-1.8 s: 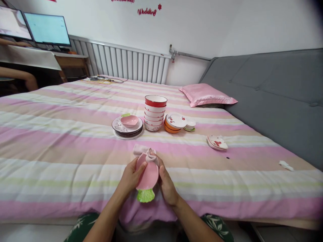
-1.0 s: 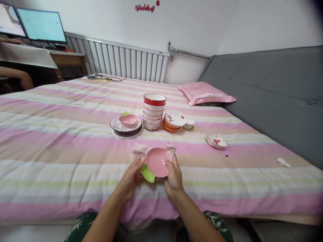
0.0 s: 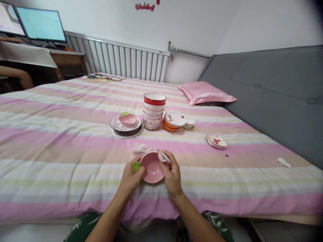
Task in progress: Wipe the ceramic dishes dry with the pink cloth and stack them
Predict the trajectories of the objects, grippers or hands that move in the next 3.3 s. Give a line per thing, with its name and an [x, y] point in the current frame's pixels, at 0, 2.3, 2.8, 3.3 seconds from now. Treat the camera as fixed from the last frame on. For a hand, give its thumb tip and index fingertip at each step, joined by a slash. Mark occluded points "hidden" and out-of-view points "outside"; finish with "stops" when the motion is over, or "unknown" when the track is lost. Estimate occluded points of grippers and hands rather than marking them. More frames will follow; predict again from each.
pink radish-shaped dish with green leaf: [152, 168] [124, 115] [126, 115] [127, 115]
pink cloth: [160, 155] [147, 160] stops
left hand: [145, 168]/[149, 158] [121, 110]/[119, 111] unknown

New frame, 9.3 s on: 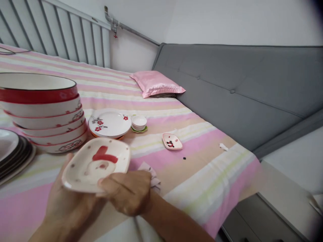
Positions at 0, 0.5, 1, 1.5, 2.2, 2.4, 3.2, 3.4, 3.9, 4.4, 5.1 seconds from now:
pink cloth: [149, 176] [71, 194] [68, 184] [67, 179] [84, 175] [84, 176] [112, 169] [122, 170] [139, 158] [104, 169] [66, 189]
square cream dish with red-hatted bear: [97, 165] [5, 189] [6, 198] [6, 207] [9, 190] [2, 191] [9, 189] [11, 188] [8, 188] [15, 188] [13, 194]
left hand: [79, 155]/[101, 150] [28, 166]/[44, 158] unknown
right hand: [101, 193]/[100, 182] [87, 134]/[88, 124] [59, 158]/[60, 147] [81, 159]/[76, 160] [95, 151]/[103, 148] [80, 177]/[90, 170] [139, 149]/[137, 144] [140, 147]/[141, 144] [158, 121]/[165, 120] [120, 128]/[128, 123] [73, 165]/[74, 164]

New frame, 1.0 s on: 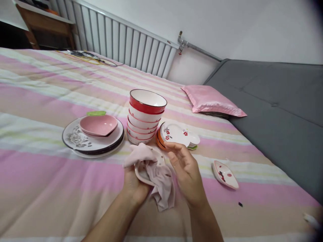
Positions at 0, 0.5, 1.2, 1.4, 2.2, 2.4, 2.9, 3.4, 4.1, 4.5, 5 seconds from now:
pink cloth: [176, 180] [159, 169] [170, 172] [169, 173] [181, 175] [189, 181] [219, 183] [201, 181] [166, 180] [163, 171] [187, 171]
square cream dish with red-hatted bear: [156, 175] [153, 179] [152, 168] [152, 168] [153, 168] [154, 167] [154, 167] [158, 169] [154, 172] [158, 174] [152, 165]
right hand: [169, 155]/[167, 147] [169, 158]/[164, 157] [180, 156]/[184, 156] [168, 173]/[172, 169] [212, 170]/[210, 164] [213, 168]/[213, 165] [261, 158]/[270, 160] [230, 155]/[230, 150] [172, 163]/[168, 161] [160, 174]/[159, 170] [204, 146]/[199, 150]

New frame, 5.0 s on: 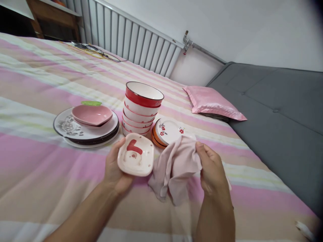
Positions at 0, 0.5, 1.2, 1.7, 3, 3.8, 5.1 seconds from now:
pink cloth: [177, 167] [187, 161] [159, 172] [141, 160] [165, 166] [149, 170] [149, 159]
square cream dish with red-hatted bear: [136, 155] [145, 182] [139, 159] [131, 159] hidden [139, 171] [132, 159]
left hand: [126, 140]/[134, 138] [138, 150]/[163, 158] [136, 142]/[143, 143] [135, 140]/[144, 144] [143, 148]/[149, 148] [140, 146]/[149, 150] [121, 149]/[136, 146]
right hand: [196, 142]/[191, 147] [200, 140]/[191, 140] [161, 153]/[155, 155] [128, 198]/[121, 169] [126, 173]/[126, 148] [153, 149]/[151, 135] [142, 157]/[138, 162]

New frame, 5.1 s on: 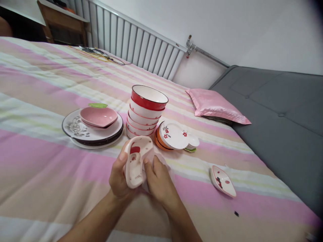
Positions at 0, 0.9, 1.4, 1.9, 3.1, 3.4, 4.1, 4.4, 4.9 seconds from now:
pink cloth: [154, 161] [167, 153] [162, 155] [159, 157] [154, 170] [153, 174] [163, 178] [163, 178] [161, 174]
square cream dish with red-hatted bear: [138, 161] [151, 158] [150, 162] [146, 155] [145, 144] [147, 144] [150, 162] [151, 161] [147, 158]
left hand: [128, 150]/[142, 148] [148, 153]/[155, 142] [152, 150]/[154, 151] [143, 142]/[146, 143] [131, 143]/[142, 140] [139, 142]/[144, 136] [151, 148]/[155, 145] [150, 147]/[154, 144] [146, 146]/[149, 143]
right hand: [147, 159]/[143, 164] [171, 150]/[167, 147] [166, 153]/[161, 146] [162, 150]/[160, 145] unknown

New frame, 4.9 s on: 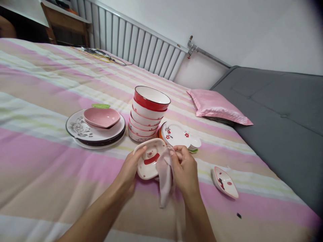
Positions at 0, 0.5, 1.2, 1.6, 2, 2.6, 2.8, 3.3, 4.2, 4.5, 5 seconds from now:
pink cloth: [165, 175] [174, 173] [169, 173] [165, 172] [161, 177] [152, 180] [157, 180] [171, 177] [172, 181] [172, 178] [169, 174]
square cream dish with red-hatted bear: [150, 159] [156, 169] [154, 165] [153, 158] [151, 152] [149, 146] [153, 147] [155, 168] [154, 170] [154, 169] [153, 163]
left hand: [149, 146]/[152, 143] [158, 155]/[164, 152] [156, 152]/[160, 146] [151, 146]/[154, 141] [144, 142]/[149, 139] [140, 142]/[149, 137] [145, 143]/[150, 136] [161, 159]/[165, 154] [155, 166]/[163, 157] [155, 164]/[161, 158] [152, 161]/[157, 155]
right hand: [172, 151]/[171, 152] [182, 146]/[180, 145] [168, 149]/[163, 145] [168, 150]/[165, 153] [168, 150]/[164, 151] [157, 153]/[150, 158] [162, 152]/[156, 157] [168, 155]/[166, 156] [171, 156]/[163, 154] [169, 153]/[166, 151] [168, 154]/[169, 146]

